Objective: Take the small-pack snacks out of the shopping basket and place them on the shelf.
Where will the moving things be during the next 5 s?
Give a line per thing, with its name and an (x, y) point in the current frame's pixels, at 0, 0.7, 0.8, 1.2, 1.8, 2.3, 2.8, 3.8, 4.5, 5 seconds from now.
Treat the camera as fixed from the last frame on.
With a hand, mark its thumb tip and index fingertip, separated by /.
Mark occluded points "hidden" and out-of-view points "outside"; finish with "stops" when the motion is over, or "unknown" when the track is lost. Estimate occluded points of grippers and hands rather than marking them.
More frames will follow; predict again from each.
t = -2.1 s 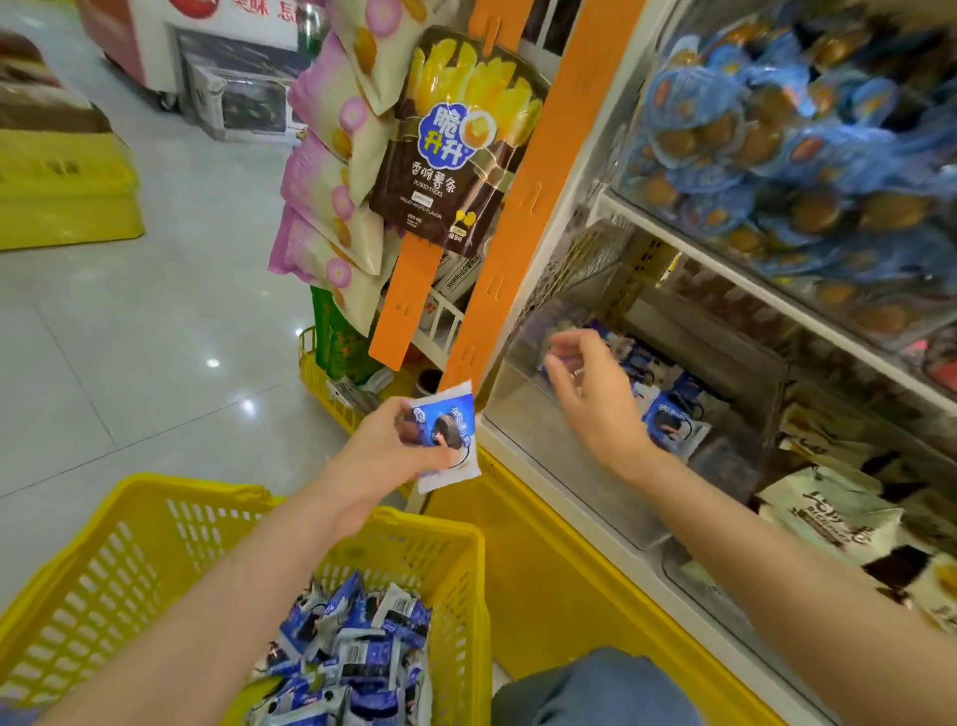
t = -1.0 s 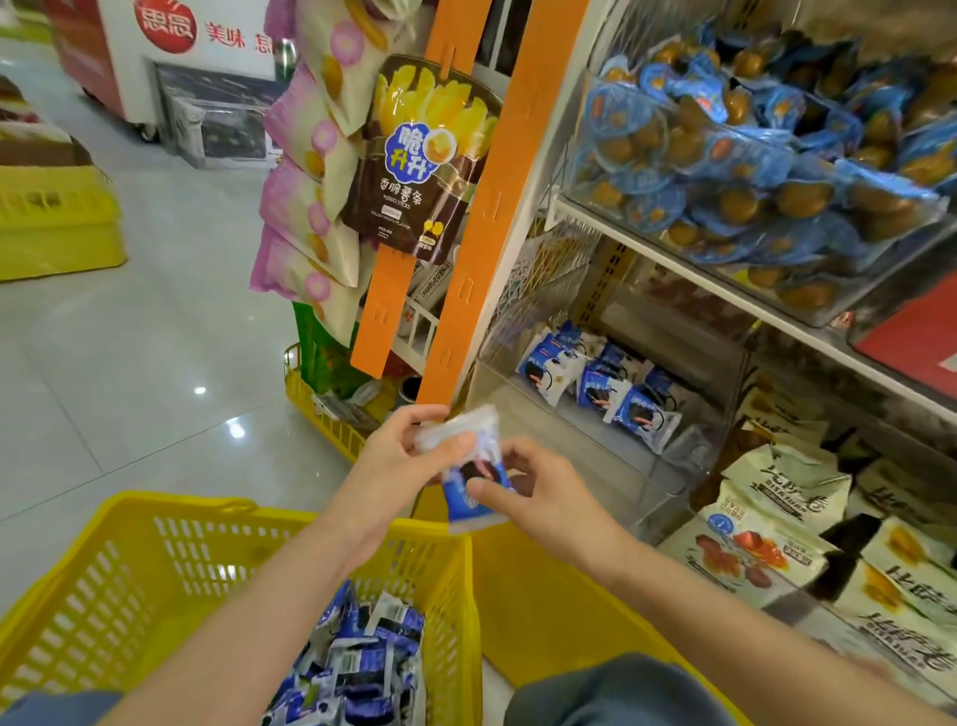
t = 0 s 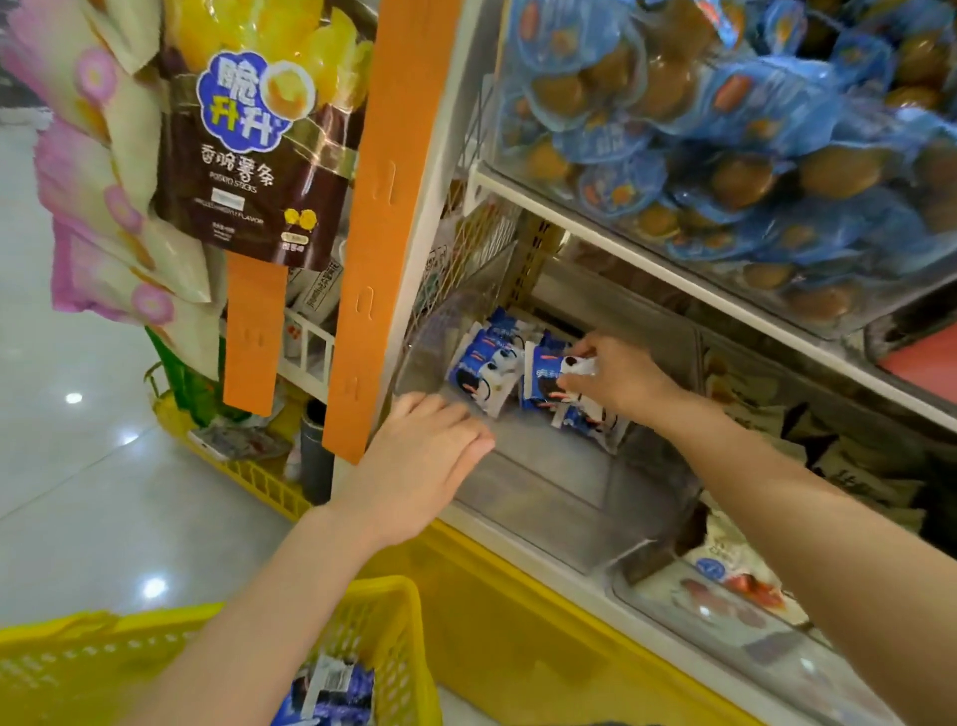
small blue and white cookie packet: (556, 374) (542, 401) (540, 401) (544, 408) stops
small blue and white cookie packet: hidden hidden hidden hidden (319, 682) (326, 712) (309, 674) (349, 622) (369, 624) (496, 369)
small blue and white cookie packet: hidden hidden hidden hidden (241, 707) (269, 714) outside (282, 716) (267, 607) (305, 514)
left hand: (489, 433)/(494, 439) (489, 440)/(501, 439) (487, 438)/(500, 438) (417, 473)/(435, 426) (206, 703)/(211, 678) (268, 696)/(261, 672) (265, 722)/(245, 708) (301, 612)/(330, 604) (307, 564)/(312, 554) (307, 470)/(313, 465)
right hand: (554, 374)/(566, 350) (534, 397)/(543, 370) (526, 381)/(537, 350) (481, 503)/(467, 448) (328, 683)/(333, 649) outside/(343, 701) (297, 674)/(309, 649) (351, 602)/(340, 614) (355, 610)/(353, 598) (494, 366)/(516, 355)

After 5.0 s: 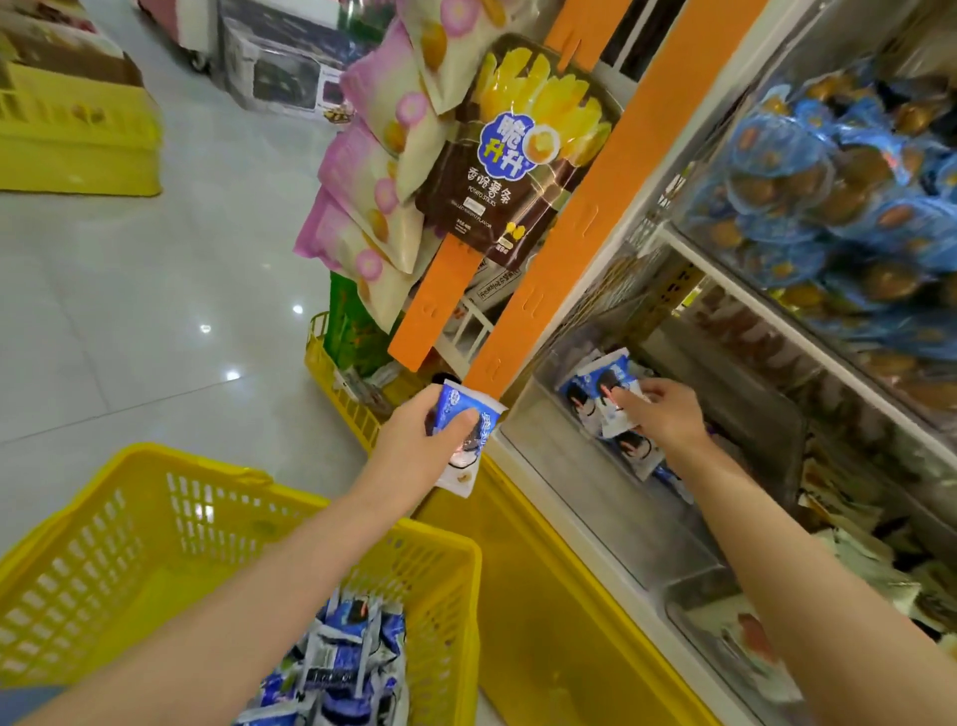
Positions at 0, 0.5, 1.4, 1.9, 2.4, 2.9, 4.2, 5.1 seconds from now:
small blue and white cookie packet: (610, 389) (581, 395) (585, 404) stops
small blue and white cookie packet: (464, 436) (470, 444) (493, 591) (628, 620) (688, 448) (634, 439) stops
left hand: (471, 407)/(471, 406) (470, 406)/(467, 413) (501, 600)/(496, 524) (571, 544)/(589, 582) (635, 446)/(630, 422) (622, 448)/(610, 433) (290, 650)/(292, 631) outside/(264, 687)
right hand: (612, 385)/(630, 384) (572, 396)/(594, 386) (476, 613)/(481, 571) (622, 605)/(609, 577) (696, 439)/(712, 417) (629, 444)/(645, 420) (361, 675)/(361, 625) (321, 625)/(339, 602)

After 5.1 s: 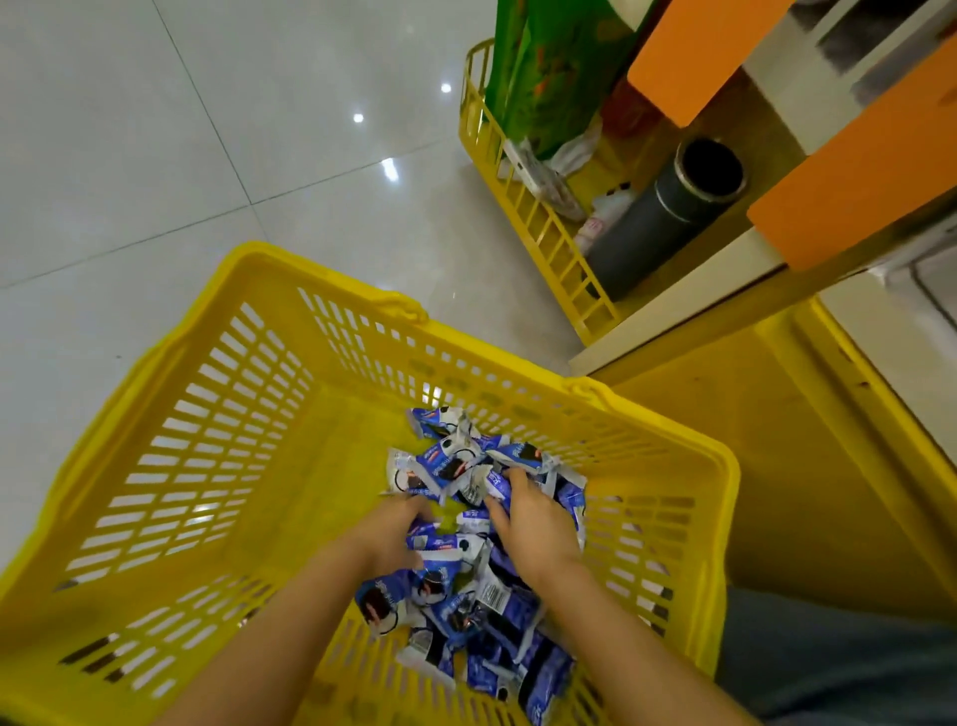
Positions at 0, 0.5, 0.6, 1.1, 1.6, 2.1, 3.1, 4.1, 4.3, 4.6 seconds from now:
small blue and white cookie packet: (495, 486) (507, 469) (505, 468) (552, 465) (744, 586) hidden outside stops
small blue and white cookie packet: (420, 533) (392, 491) (403, 488) (456, 586) (700, 700) outside outside hidden hidden hidden
left hand: (425, 560)/(431, 522) (400, 470)/(391, 454) (404, 459)/(391, 443) (503, 512)/(445, 455) (748, 599)/(688, 489) outside outside outside outside unknown
right hand: (489, 485)/(507, 458) (496, 466)/(523, 439) (498, 462)/(524, 439) (567, 473)/(579, 448) (754, 673)/(786, 579) unknown

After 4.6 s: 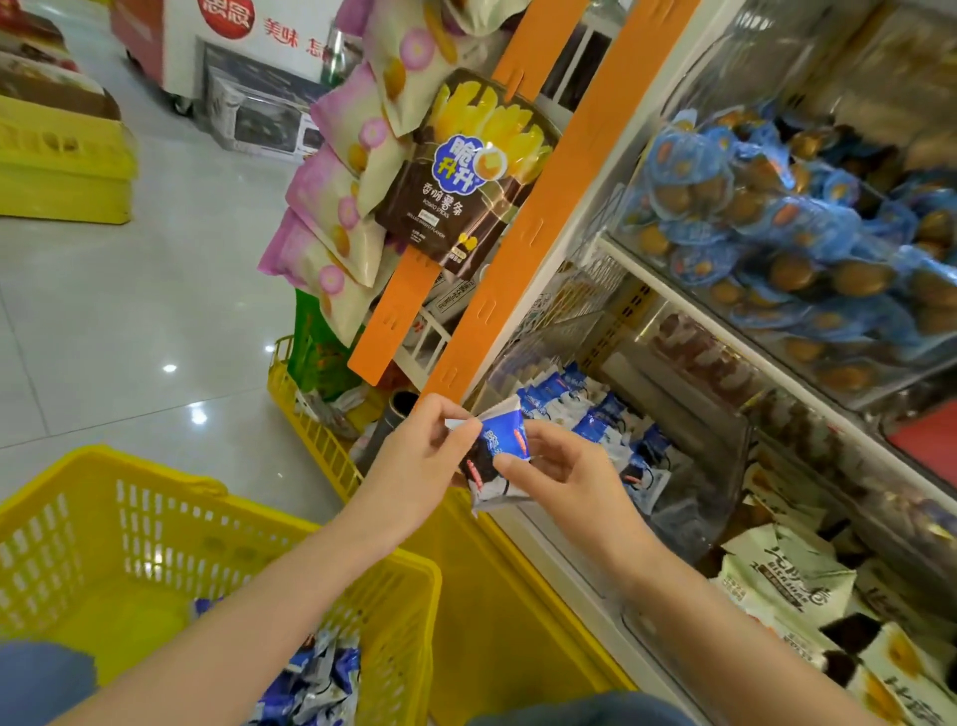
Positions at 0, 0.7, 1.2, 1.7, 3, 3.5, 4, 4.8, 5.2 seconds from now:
small blue and white cookie packet: (498, 452) (643, 473) (633, 486) (635, 494) stops
small blue and white cookie packet: hidden hidden hidden hidden (293, 641) (280, 637) (293, 602) (582, 395) (529, 419)
small blue and white cookie packet: hidden hidden hidden hidden hidden hidden hidden (403, 466) (441, 444)
small blue and white cookie packet: hidden hidden hidden hidden outside (227, 674) (237, 616) (354, 483) (393, 458)
left hand: (475, 413)/(474, 426) (548, 426)/(552, 430) (545, 430)/(550, 433) (501, 445)/(504, 430) outside (222, 629)/(207, 657) (254, 560)/(260, 572) (355, 429)/(360, 451) (397, 404)/(400, 426)
right hand: (492, 453)/(487, 429) (641, 471)/(650, 454) (631, 476)/(641, 457) (512, 508)/(518, 451) (282, 633)/(293, 617) (277, 601)/(288, 606) (303, 578)/(294, 606) (585, 391)/(586, 393) (525, 420)/(534, 411)

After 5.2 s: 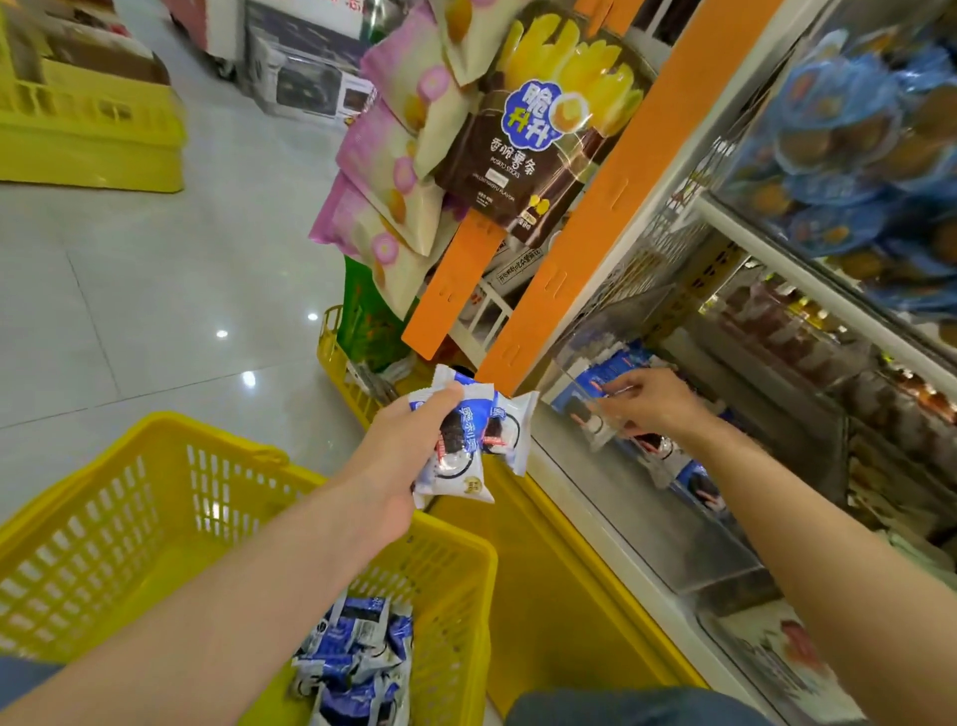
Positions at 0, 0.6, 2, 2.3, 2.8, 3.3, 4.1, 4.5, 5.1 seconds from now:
small blue and white cookie packet: (507, 428) (529, 431) (572, 416) stops
small blue and white cookie packet: (456, 442) (482, 445) (514, 436) (548, 422) (715, 406) (656, 436) (649, 452) stops
left hand: (462, 385)/(461, 407) (497, 390)/(494, 424) (518, 416)/(526, 406) (545, 413)/(551, 383) (643, 388)/(647, 364) (619, 416)/(613, 422) (580, 458)/(585, 444) (300, 576)/(302, 560) (202, 718)/(189, 695)
right hand: (590, 403)/(598, 392) (606, 368)/(594, 374) (621, 349)/(597, 358) (547, 431)/(547, 418) (719, 405)/(712, 395) (649, 450)/(658, 429) (578, 507)/(584, 452) (379, 582)/(376, 558) (309, 671)/(320, 641)

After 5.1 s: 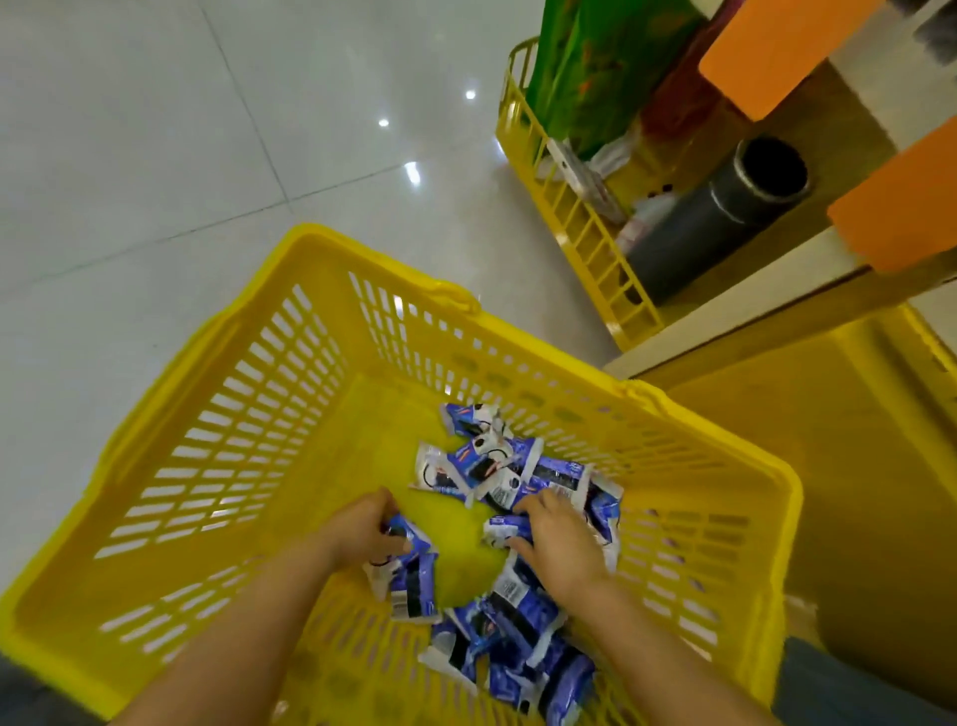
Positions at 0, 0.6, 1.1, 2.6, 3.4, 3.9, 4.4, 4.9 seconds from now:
small blue and white cookie packet: (508, 531) (527, 487) (724, 598) outside hidden hidden hidden hidden
small blue and white cookie packet: (395, 548) (439, 506) outside hidden hidden hidden hidden outside
left hand: (407, 544)/(393, 515) (459, 518)/(433, 474) (686, 620)/(668, 570) unknown
right hand: (504, 527)/(512, 495) (516, 484)/(536, 464) (680, 508)/(645, 515) outside unknown

